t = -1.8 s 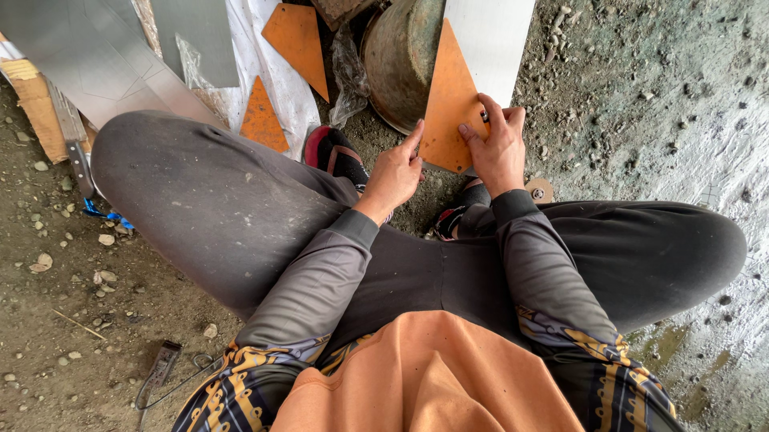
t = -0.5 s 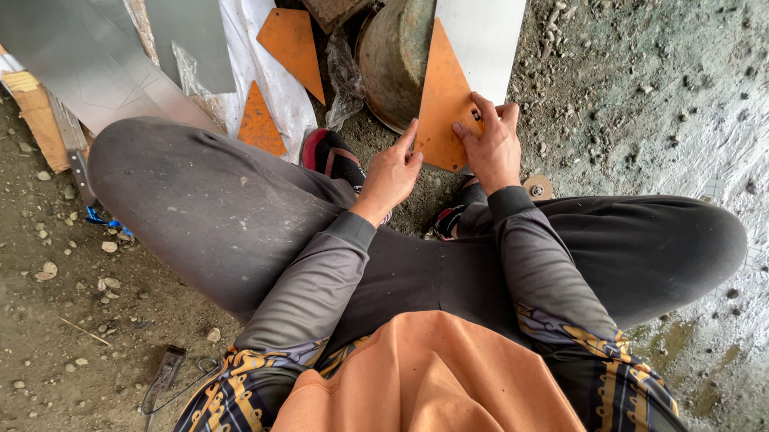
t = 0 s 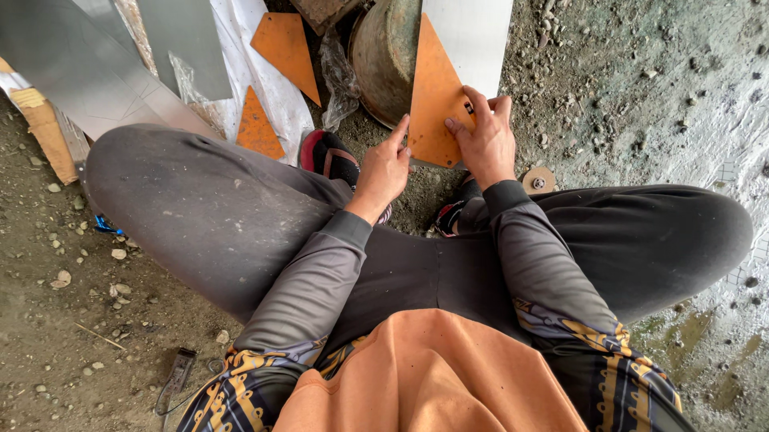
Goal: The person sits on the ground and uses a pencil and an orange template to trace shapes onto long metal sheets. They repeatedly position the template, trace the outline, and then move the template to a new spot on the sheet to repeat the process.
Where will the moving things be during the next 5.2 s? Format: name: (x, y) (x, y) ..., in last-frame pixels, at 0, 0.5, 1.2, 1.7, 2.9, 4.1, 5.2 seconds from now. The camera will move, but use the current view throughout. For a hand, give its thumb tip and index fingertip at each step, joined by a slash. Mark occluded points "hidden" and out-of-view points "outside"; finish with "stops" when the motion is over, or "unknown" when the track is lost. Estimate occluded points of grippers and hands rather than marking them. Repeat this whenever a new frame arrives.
yellow pencil: (469, 107) (466, 108) (465, 108) (465, 108) (465, 108) (459, 107) (459, 28)
left hand: (409, 151)/(405, 114) (409, 151)/(408, 116) (408, 150)/(407, 115) (407, 150)/(407, 115) (412, 141)/(395, 104) (437, 111)/(418, 76) (431, 105)/(417, 75)
right hand: (450, 123)/(469, 88) (449, 121)/(468, 85) (449, 121)/(468, 85) (449, 121)/(466, 85) (448, 120)/(467, 85) (448, 123)/(462, 88) (456, 16)/(457, 27)

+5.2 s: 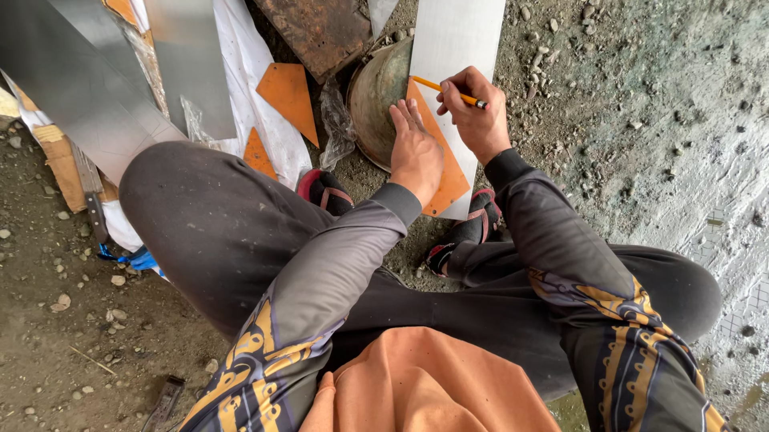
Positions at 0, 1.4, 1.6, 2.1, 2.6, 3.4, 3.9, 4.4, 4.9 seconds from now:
orange pentagon template: (441, 156) (442, 157) (443, 157) (444, 154) (446, 153) (448, 151) (449, 151) (440, 156) (399, 175)
yellow pencil: (449, 92) (499, 217) (489, 219) (488, 221) (478, 226) (454, 251) (415, 254) (480, 237) (438, 238)
long silver metal sheet: (457, 62) (457, 62) (457, 62) (457, 62) (457, 62) (457, 62) (457, 62) (458, 88) (454, 96)
left hand: (426, 156)/(413, 129) (428, 155)/(414, 126) (428, 153)/(415, 122) (428, 153)/(416, 120) (430, 151)/(418, 119) (430, 150)/(420, 119) (430, 151)/(422, 119) (425, 174)/(416, 119) (394, 208)/(362, 163)
right hand: (446, 83)/(447, 91) (494, 210)/(501, 212) (486, 214)/(494, 214) (483, 215)/(492, 216) (473, 222)/(482, 222) (450, 247)/(455, 245) (404, 246)/(410, 232) (471, 211)/(465, 209) (425, 241)/(420, 235)

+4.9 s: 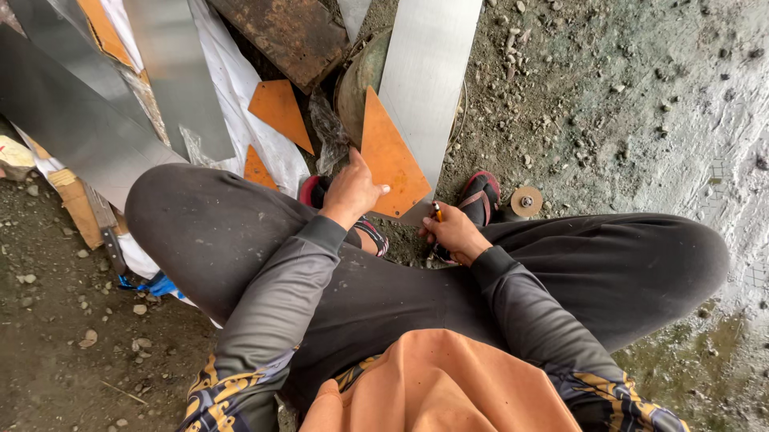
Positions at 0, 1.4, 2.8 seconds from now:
orange pentagon template: (389, 158) (410, 115) (396, 111)
yellow pencil: (437, 215) (449, 143) (433, 158)
long silver metal sheet: (427, 74) (390, 66) (390, 66)
left hand: (389, 190)/(354, 153) (378, 145)/(380, 110) (414, 173)/(386, 117)
right hand: (425, 220)/(421, 215) (432, 142)/(439, 140) (421, 160)/(431, 158)

